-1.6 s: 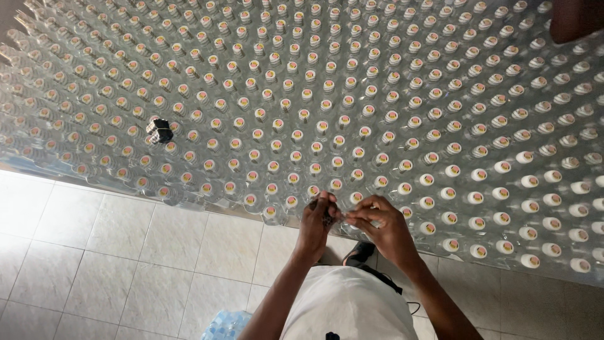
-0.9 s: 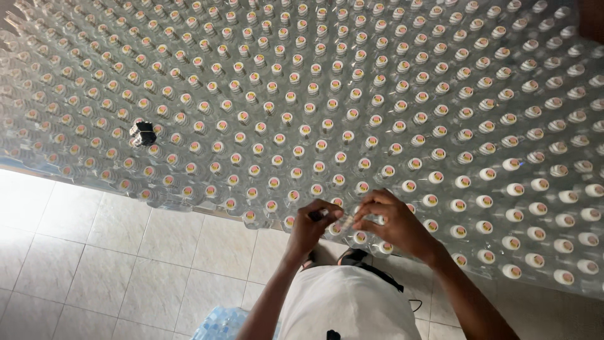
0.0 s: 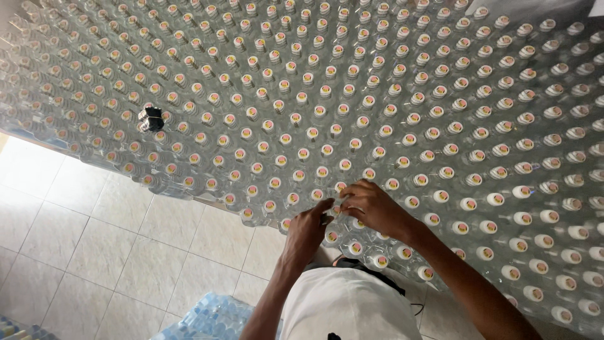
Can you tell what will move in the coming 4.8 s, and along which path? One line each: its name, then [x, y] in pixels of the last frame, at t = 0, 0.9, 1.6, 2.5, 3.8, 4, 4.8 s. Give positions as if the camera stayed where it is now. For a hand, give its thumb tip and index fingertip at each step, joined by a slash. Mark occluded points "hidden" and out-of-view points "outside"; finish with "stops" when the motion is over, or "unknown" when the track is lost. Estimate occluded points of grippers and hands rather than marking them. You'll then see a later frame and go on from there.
bundle of black-and-white printed cap seals: [308, 211] [281, 214] [283, 241] [287, 234] hidden hidden [263, 229]
clear plastic cap seal: [336, 209] [308, 220] hidden hidden hidden hidden hidden
clear plastic cap seal: hidden hidden [293, 227] [315, 239] [310, 216] [308, 218] hidden
left hand: [332, 217]/[332, 204] [298, 205]/[308, 204] [278, 213]/[301, 211] [314, 235]/[314, 227] [310, 227]/[313, 207] [308, 227]/[311, 208] [280, 221]/[284, 211]
right hand: [342, 213]/[344, 212] [341, 219]/[335, 205] [292, 235]/[295, 231] [319, 246]/[322, 244] [314, 223]/[315, 221] [314, 223]/[315, 221] [317, 223]/[311, 211]

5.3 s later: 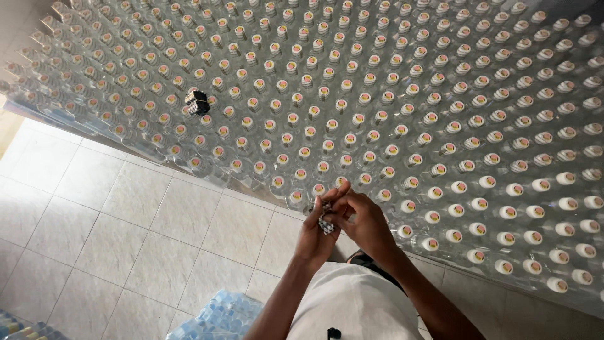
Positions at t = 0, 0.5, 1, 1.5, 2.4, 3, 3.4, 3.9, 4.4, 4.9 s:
bundle of black-and-white printed cap seals: [326, 223] [330, 219] [325, 230] [314, 226] [314, 215] hidden hidden hidden [309, 231] [349, 233]
clear plastic cap seal: hidden [349, 211] [350, 231] [344, 226] [333, 201] [335, 204] [334, 208] [335, 206] hidden hidden
clear plastic cap seal: hidden hidden hidden hidden hidden hidden hidden hidden [325, 221] [354, 224]
left hand: [317, 197]/[337, 189] [319, 193]/[337, 196] [345, 228]/[346, 236] [337, 228]/[336, 225] [330, 207]/[327, 202] [333, 209]/[330, 202] [334, 216]/[329, 205] [335, 214]/[328, 203] [300, 206]/[320, 212] [343, 206]/[366, 208]
right hand: [325, 217]/[332, 209] [338, 209]/[337, 204] [348, 224]/[345, 214] [348, 228]/[349, 226] [337, 197]/[341, 199] [339, 199]/[347, 200] [337, 210]/[339, 210] [342, 212]/[334, 200] [333, 224]/[333, 217] [352, 225]/[357, 218]

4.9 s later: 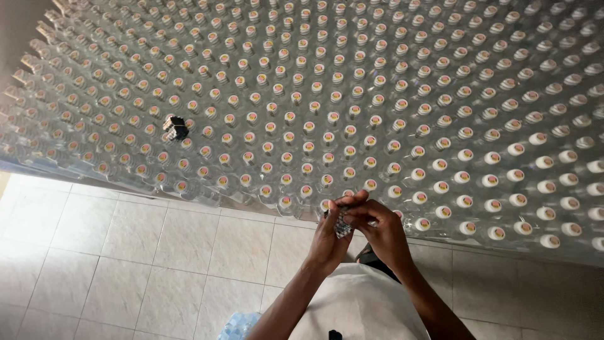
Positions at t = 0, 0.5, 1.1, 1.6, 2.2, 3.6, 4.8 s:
bundle of black-and-white printed cap seals: [342, 225] [374, 216] [445, 207] hidden hidden [416, 198] [398, 214]
clear plastic cap seal: [345, 215] [388, 214] [480, 212] [478, 142] [469, 150] hidden hidden
left hand: [331, 200]/[353, 198] [360, 192]/[379, 197] [476, 212]/[468, 209] [468, 143]/[470, 139] [462, 157]/[461, 147] [407, 172]/[426, 167] [422, 212]/[423, 216]
right hand: [344, 217]/[348, 210] [398, 213]/[395, 206] [489, 210]/[491, 206] [489, 142]/[489, 139] [484, 152]/[483, 150] [414, 199]/[417, 188] [433, 216]/[434, 209]

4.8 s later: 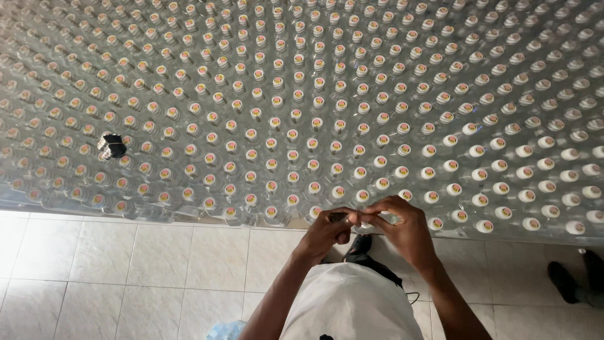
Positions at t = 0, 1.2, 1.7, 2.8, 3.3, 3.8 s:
bundle of black-and-white printed cap seals: [336, 217] hidden hidden hidden [320, 199] [331, 199]
clear plastic cap seal: [360, 223] [382, 146] [379, 158] hidden hidden hidden
left hand: [357, 213]/[361, 217] [379, 150]/[377, 142] [382, 166]/[379, 155] [351, 196]/[349, 182] [340, 189]/[343, 187] [318, 176]/[335, 175]
right hand: [364, 217]/[364, 210] [389, 151]/[392, 148] [387, 159]/[389, 157] [381, 167]/[370, 148] [381, 170]/[372, 157] [334, 205]/[335, 192]

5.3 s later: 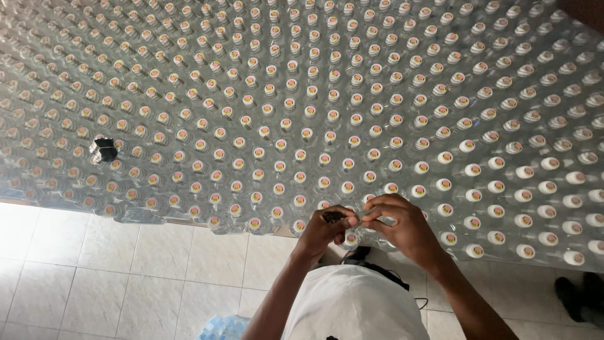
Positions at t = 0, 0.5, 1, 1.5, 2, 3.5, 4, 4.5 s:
bundle of black-and-white printed cap seals: [331, 216] hidden hidden hidden hidden [304, 232] [302, 238] [306, 249]
clear plastic cap seal: [360, 221] [351, 176] [347, 180] [347, 183] [348, 183] hidden hidden hidden
clear plastic cap seal: hidden hidden hidden hidden hidden hidden [305, 228] [326, 253]
left hand: [356, 219]/[355, 217] [345, 174]/[344, 174] [347, 184]/[344, 172] [349, 193]/[345, 170] [348, 194]/[346, 169] [295, 208]/[313, 201] [288, 214]/[307, 215] [327, 247]/[331, 249]
right hand: [363, 225]/[367, 222] [355, 179]/[358, 175] [355, 180]/[358, 177] [354, 186]/[357, 184] [354, 188]/[346, 173] [304, 228]/[311, 219] [301, 231]/[304, 226] [330, 253]/[330, 248]

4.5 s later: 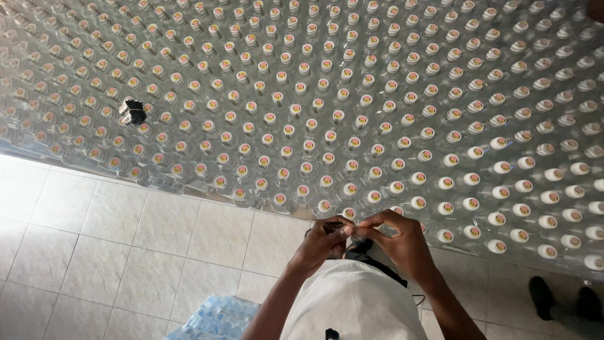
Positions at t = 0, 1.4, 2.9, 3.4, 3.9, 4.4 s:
bundle of black-and-white printed cap seals: [332, 227] hidden hidden hidden [318, 211] [319, 212]
clear plastic cap seal: [354, 232] [351, 186] [352, 184] [351, 185] hidden hidden
left hand: [354, 227]/[358, 229] [345, 186]/[346, 177] [350, 197]/[347, 166] [349, 191]/[343, 172] [308, 187]/[328, 181] [306, 188]/[325, 188]
right hand: [359, 232]/[360, 226] [359, 187]/[359, 184] [363, 193]/[355, 187] [359, 194]/[352, 186] [321, 210]/[326, 203] [329, 202]/[328, 198]

